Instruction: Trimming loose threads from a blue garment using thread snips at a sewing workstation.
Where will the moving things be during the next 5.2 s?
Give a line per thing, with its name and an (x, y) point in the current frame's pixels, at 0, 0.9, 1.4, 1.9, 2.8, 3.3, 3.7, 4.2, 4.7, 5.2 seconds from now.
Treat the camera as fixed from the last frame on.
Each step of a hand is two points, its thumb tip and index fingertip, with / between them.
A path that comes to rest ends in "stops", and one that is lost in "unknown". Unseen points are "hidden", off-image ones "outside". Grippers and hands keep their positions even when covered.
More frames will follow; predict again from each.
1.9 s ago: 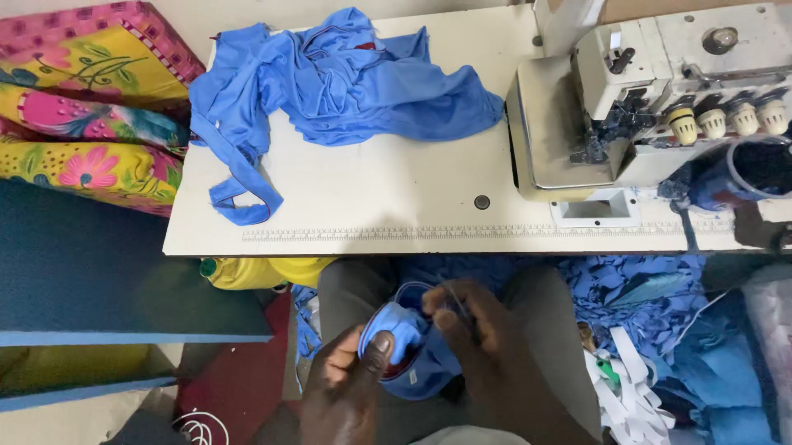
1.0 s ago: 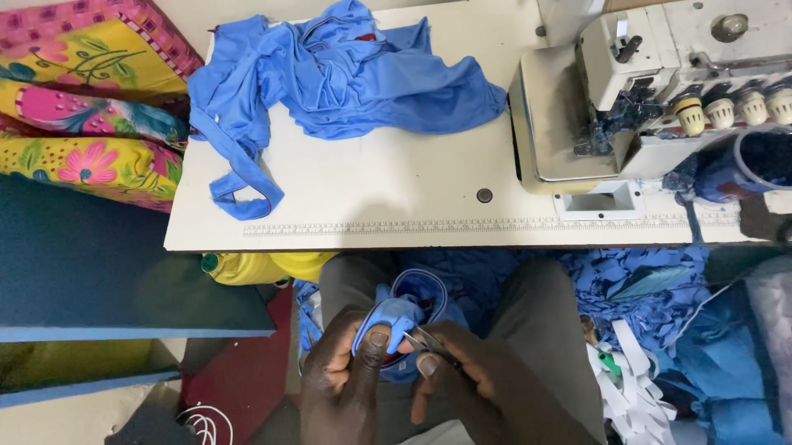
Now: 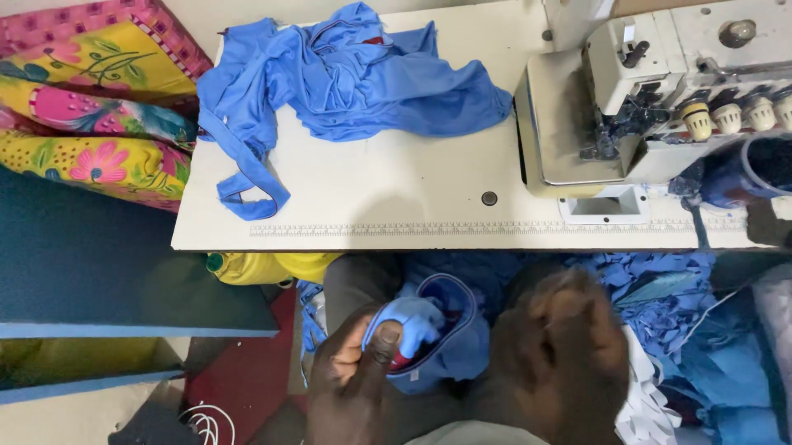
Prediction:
blue garment with dark red trim: (423, 334) (406, 334) (403, 327) (410, 332) (400, 322) (405, 326) (412, 339) (423, 339) (401, 319) (402, 323)
metal thread snips: hidden hidden (434, 344) (434, 342) (433, 338) (443, 342) (443, 313) (465, 293) (428, 342) (428, 341)
left hand: (396, 323)/(414, 311) (382, 334)/(398, 333) (386, 336)/(404, 333) (400, 345)/(416, 332) (388, 340)/(387, 318) (394, 349)/(400, 328) (401, 347)/(410, 324) (396, 336)/(415, 341) (379, 324)/(395, 333) (379, 327)/(399, 336)
right hand: (556, 285)/(537, 314) (462, 329)/(438, 323) (435, 367)/(410, 358) (448, 350)/(435, 360) (423, 351)/(417, 371) (427, 350)/(447, 374) (419, 325)/(430, 340) (438, 300)/(443, 318) (419, 361)/(407, 372) (414, 357)/(413, 379)

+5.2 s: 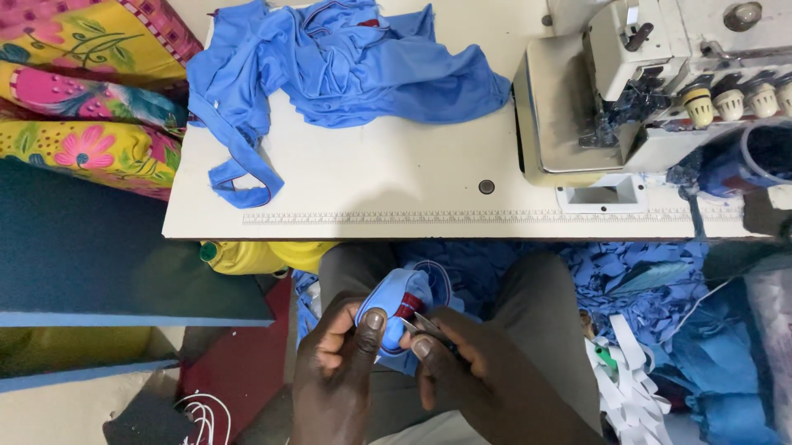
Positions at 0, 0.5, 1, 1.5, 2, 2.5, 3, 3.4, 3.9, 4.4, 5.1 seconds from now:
blue garment with dark red trim: (401, 309) (403, 309) (413, 321) (423, 316) (415, 306) (415, 304) (418, 305) (418, 315) (411, 307) stops
metal thread snips: (427, 328) (430, 329) (460, 306) (478, 281) (438, 317) (446, 322) stops
left hand: (378, 313)/(398, 322) (382, 312)/(403, 329) (391, 318)/(403, 336) (398, 327)/(412, 314) (392, 309)/(402, 316) (391, 306)/(408, 313) (393, 307)/(412, 315) (380, 307)/(398, 306) (379, 308)/(397, 305) (379, 307)/(398, 296) (379, 311)/(397, 295)
right hand: (413, 343)/(411, 365) (415, 343)/(409, 361) (431, 316)/(418, 268) (443, 284)/(459, 312) (444, 328)/(426, 334) (438, 334)/(418, 341) (442, 333)/(415, 336) (476, 311)/(453, 317) (444, 333)/(415, 334) (442, 327)/(430, 355) (441, 329)/(435, 363)

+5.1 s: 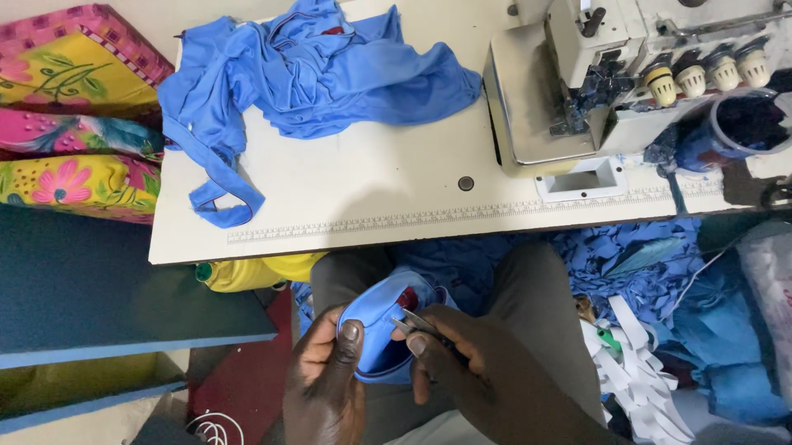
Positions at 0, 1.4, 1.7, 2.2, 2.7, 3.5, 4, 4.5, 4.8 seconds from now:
blue garment with dark red trim: (386, 321) (416, 326) (405, 315) (395, 311) (393, 313) (412, 340) (428, 321) (422, 320) (411, 309)
metal thread snips: (421, 328) (479, 259) (458, 283) (419, 326) (419, 329) (436, 294) (483, 253) (489, 266) (434, 328)
left hand: (352, 325)/(371, 307) (369, 308)/(391, 301) (377, 313)/(384, 286) (366, 314)/(371, 289) (365, 316)/(372, 291) (392, 320)/(400, 295) (396, 337)/(418, 327) (379, 310)/(404, 301) (369, 304)/(397, 304)
right hand: (410, 339)/(409, 374) (448, 263)/(442, 261) (439, 308)/(415, 301) (412, 338)/(395, 346) (412, 341)/(393, 347) (400, 309)/(434, 317) (453, 260)/(455, 282) (482, 278)/(459, 265) (428, 342)/(410, 351)

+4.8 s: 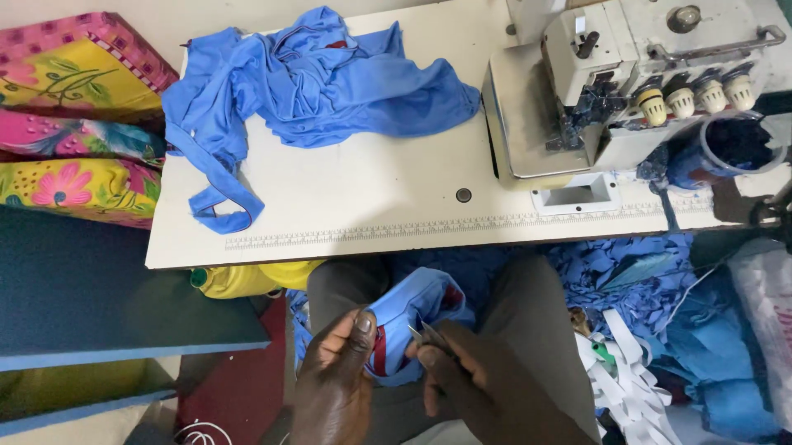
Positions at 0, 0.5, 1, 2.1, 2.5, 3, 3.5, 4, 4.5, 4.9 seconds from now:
blue garment with dark red trim: (408, 319) (405, 323) (408, 324) (423, 326) (412, 332) (403, 314) (401, 312) (404, 318) (406, 327) (406, 331)
metal thread snips: (431, 337) (431, 336) (430, 337) (478, 275) (476, 278) (414, 349) (415, 344) (411, 345) (429, 315) (443, 293)
left hand: (368, 313)/(395, 313) (364, 318)/(387, 329) (367, 321)/(392, 325) (383, 338)/(398, 325) (365, 326)/(383, 335) (363, 322)/(383, 331) (365, 326)/(388, 343) (366, 325)/(383, 346) (361, 325)/(377, 339) (383, 337)/(394, 325)
right hand: (425, 351)/(406, 360) (420, 348)/(404, 362) (422, 344)/(405, 372) (457, 281)/(463, 307) (455, 277)/(441, 271) (408, 365)/(387, 367) (408, 359)/(382, 356) (404, 359)/(388, 371) (461, 300)/(442, 303) (419, 306)/(432, 330)

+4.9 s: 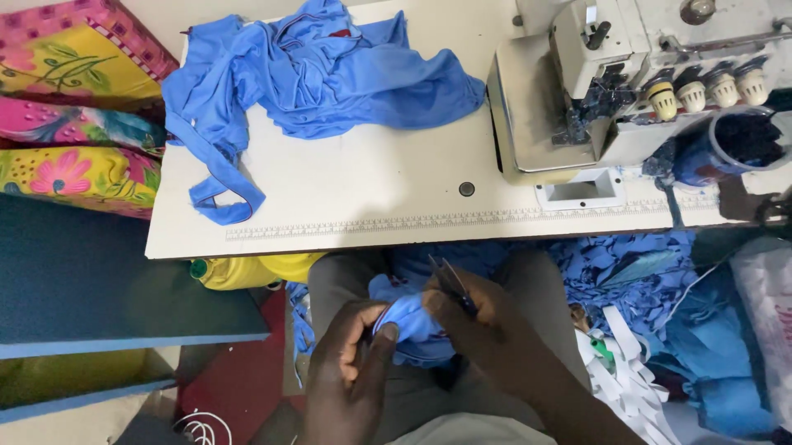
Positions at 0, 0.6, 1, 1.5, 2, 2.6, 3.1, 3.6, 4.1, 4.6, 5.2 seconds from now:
metal thread snips: (450, 283) (475, 273) (421, 337) (426, 335) (438, 311) (450, 285) (472, 275) (427, 338) (428, 338) stops
left hand: (389, 326)/(400, 315) (363, 316)/(388, 335) (380, 328)/(392, 326) (376, 325)/(388, 319) (380, 323)/(395, 316) (391, 327)/(402, 307) (373, 314)/(396, 312) (373, 321)/(390, 311) (373, 323)/(388, 318) (384, 318)/(407, 320) (381, 319)/(394, 319)
right hand: (426, 296)/(439, 320) (453, 279)/(437, 262) (412, 357)/(405, 365) (419, 351)/(394, 354) (428, 341)/(412, 352) (425, 295)/(429, 314) (452, 277)/(431, 255) (419, 351)/(395, 354) (416, 354)/(384, 348) (433, 349)/(413, 356) (425, 349)/(397, 350)

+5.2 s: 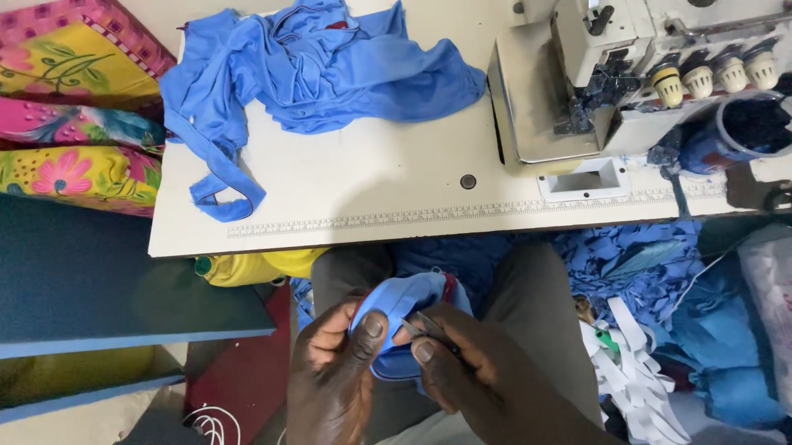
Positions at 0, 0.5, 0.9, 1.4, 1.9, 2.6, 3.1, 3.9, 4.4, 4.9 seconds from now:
blue garment with dark red trim: (398, 316) (400, 316) (410, 333) (397, 322) (396, 325) (395, 332) (395, 326) stops
left hand: (377, 316)/(391, 316) (385, 320)/(400, 322) (371, 318)/(387, 296) (372, 325)/(388, 312) (377, 329)/(389, 321) (371, 333)/(376, 305) (376, 334)/(388, 317) (354, 320)/(378, 295) (351, 325)/(369, 299) (349, 326)/(368, 303)
right hand: (421, 347)/(395, 348) (418, 346)/(412, 369) (526, 293)/(499, 309) (421, 348)/(396, 351) (421, 351)/(396, 353) (435, 335)/(412, 339) (420, 353)/(423, 385) (424, 337)/(407, 336) (416, 344)/(401, 356) (420, 338)/(396, 352)

